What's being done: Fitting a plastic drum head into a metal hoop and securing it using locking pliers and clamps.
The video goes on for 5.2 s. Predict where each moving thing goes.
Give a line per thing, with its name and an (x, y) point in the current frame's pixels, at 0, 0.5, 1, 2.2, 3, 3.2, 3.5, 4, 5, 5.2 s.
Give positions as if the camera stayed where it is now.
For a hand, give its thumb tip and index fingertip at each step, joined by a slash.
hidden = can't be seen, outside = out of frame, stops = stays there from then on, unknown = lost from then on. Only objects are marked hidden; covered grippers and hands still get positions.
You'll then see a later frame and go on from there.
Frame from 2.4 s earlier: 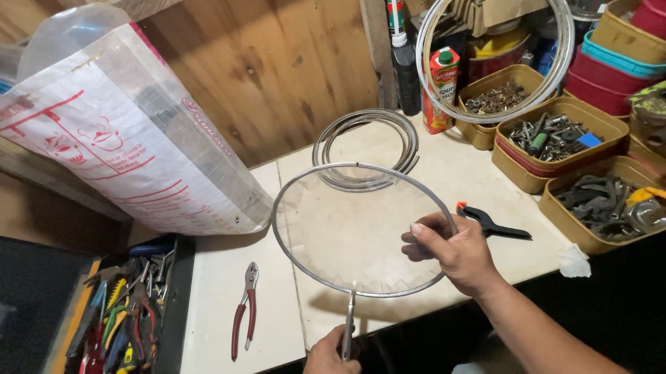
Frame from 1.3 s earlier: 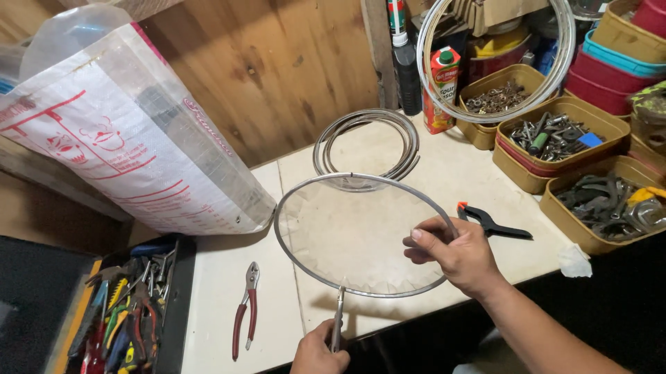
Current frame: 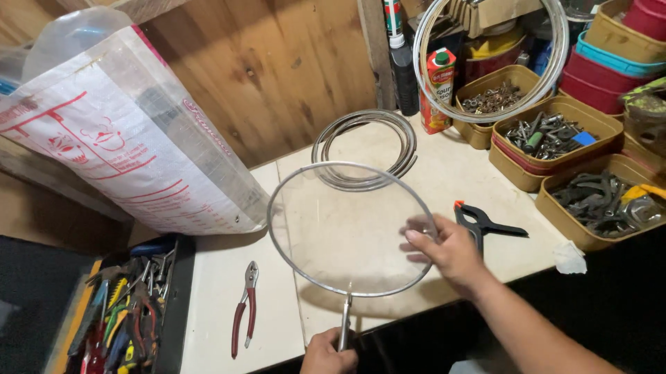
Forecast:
clear plastic drum head in metal hoop: (353, 229) (384, 230) (380, 231) stops
silver locking pliers: (344, 324) (355, 333) (366, 343) (367, 343) (359, 339) (359, 339) (359, 339) (354, 337) (353, 334) (349, 334)
right hand: (412, 231)/(411, 225) (427, 222)/(427, 227) (429, 221)/(430, 227) (427, 227)/(427, 232) (428, 223)/(427, 229) (426, 224)/(426, 229) (425, 224)/(425, 231) (426, 226)/(426, 231) stops

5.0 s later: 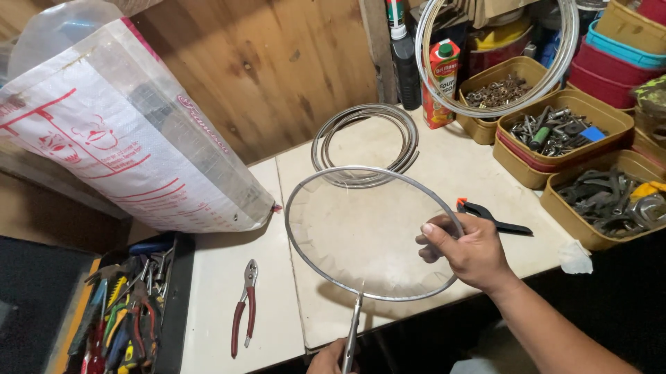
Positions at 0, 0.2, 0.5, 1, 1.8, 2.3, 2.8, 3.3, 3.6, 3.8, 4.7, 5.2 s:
silver locking pliers: (353, 332) (349, 332) (347, 331) (343, 330) (340, 328) (339, 328) (337, 327) (338, 327) (335, 326) (341, 325) (361, 334) (361, 335)
left hand: (354, 370)/(356, 344) (349, 373)/(351, 341) (347, 372)/(346, 347) (342, 369)/(346, 346) (337, 368)/(341, 343) (334, 369)/(337, 335) (334, 367)/(335, 335) (333, 367)/(335, 335) (331, 364)/(334, 335) (339, 364)/(345, 339) outside/(369, 348) (365, 373)/(372, 353)
right hand: (426, 228)/(426, 234) (429, 226)/(431, 234) (427, 227)/(429, 236) (427, 228)/(429, 235) (425, 228)/(426, 237) (435, 220)/(436, 226) (433, 225)/(434, 231) (431, 225)/(432, 234) (428, 228)/(429, 236) (434, 226)/(431, 211) (426, 229)/(423, 235) (427, 230)/(423, 237)

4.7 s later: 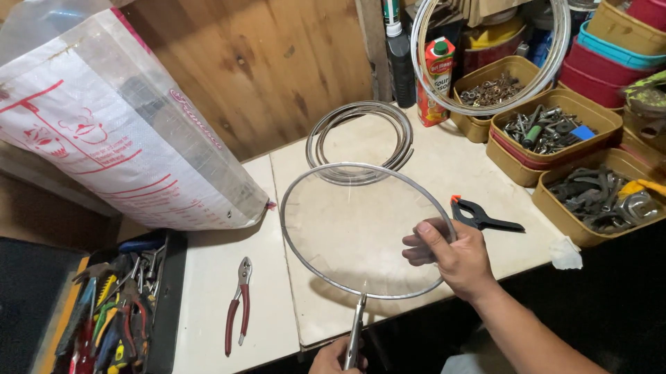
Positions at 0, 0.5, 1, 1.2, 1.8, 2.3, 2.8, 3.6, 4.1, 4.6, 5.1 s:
silver locking pliers: (356, 331) (356, 332) (349, 330) (347, 329) (339, 326) (336, 323) (330, 326) (366, 333) (363, 332) (352, 326) (343, 324)
left hand: (358, 371)/(363, 345) (360, 370)/(366, 350) (354, 365)/(355, 335) (349, 367)/(351, 339) (339, 365)/(343, 339) (335, 364)/(339, 335) (331, 362)/(335, 343) (373, 371)/(377, 351) (371, 368)/(376, 350) (357, 360)/(360, 348) (347, 359)/(350, 349)

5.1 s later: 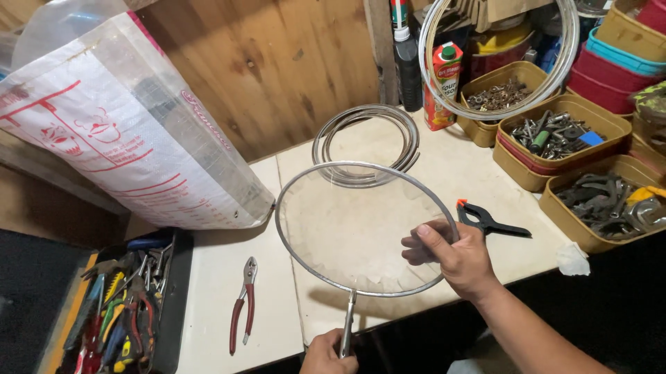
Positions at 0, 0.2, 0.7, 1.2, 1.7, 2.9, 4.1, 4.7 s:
clear plastic drum head in metal hoop: (367, 229) (368, 230) (370, 229) (370, 232) (373, 237) (365, 235) (367, 270) (367, 269)
silver locking pliers: (348, 324) (346, 325) (338, 320) (333, 317) (315, 311) (352, 330) (292, 299) (287, 287)
left hand: (350, 359)/(353, 349) (349, 357)/(354, 346) (338, 354)/(343, 337) (333, 349)/(336, 327) (314, 343)/(318, 330) (357, 358)/(354, 356) (307, 315)/(276, 290) (303, 297)/(287, 286)
right hand: (420, 229)/(416, 236) (420, 228)/(416, 236) (422, 228)/(420, 235) (421, 230)/(416, 238) (424, 232)/(420, 239) (419, 236)/(414, 241) (395, 347)/(387, 302) (391, 341)/(384, 297)

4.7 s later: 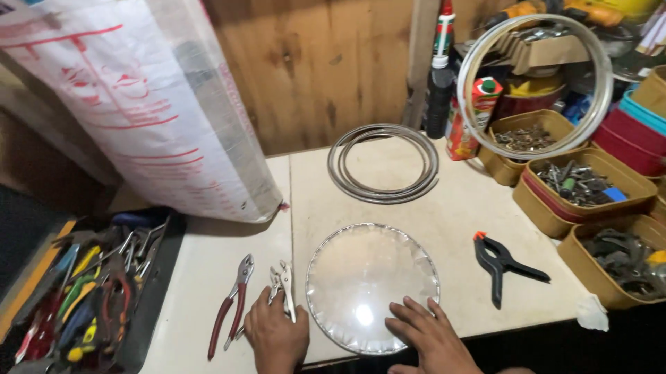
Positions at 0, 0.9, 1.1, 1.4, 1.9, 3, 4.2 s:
clear plastic drum head in metal hoop: (373, 289) (380, 270) (405, 266) (417, 317) (412, 323) (389, 291) (387, 292)
silver locking pliers: (281, 295) (280, 292) (280, 292) (280, 292) (280, 292) (280, 292) (283, 327)
left hand: (299, 308)/(282, 293) (295, 307)/(266, 286) (285, 307)/(264, 290) (286, 304)/(267, 291) (287, 306)/(268, 291) (298, 306)/(270, 289) (327, 360)/(282, 324)
right hand: (389, 373)/(389, 322) (443, 281)/(434, 266) (491, 253)/(480, 242) (503, 255)/(473, 261) (495, 254)/(467, 264) outside/(411, 337) outside

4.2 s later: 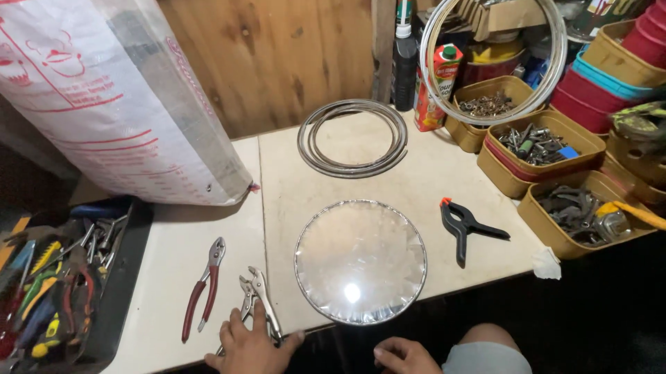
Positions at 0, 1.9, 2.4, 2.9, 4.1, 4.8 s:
clear plastic drum head in metal hoop: (360, 262) (367, 246) (394, 253) (355, 255) (354, 235) (352, 234)
silver locking pliers: (259, 303) hidden hidden (338, 359) (323, 341) (334, 335)
right hand: (377, 349)/(376, 352) (415, 254)/(429, 230) (377, 251)/(381, 225) (354, 268)/(357, 247) (379, 261)/(380, 271) (383, 255)/(371, 260)

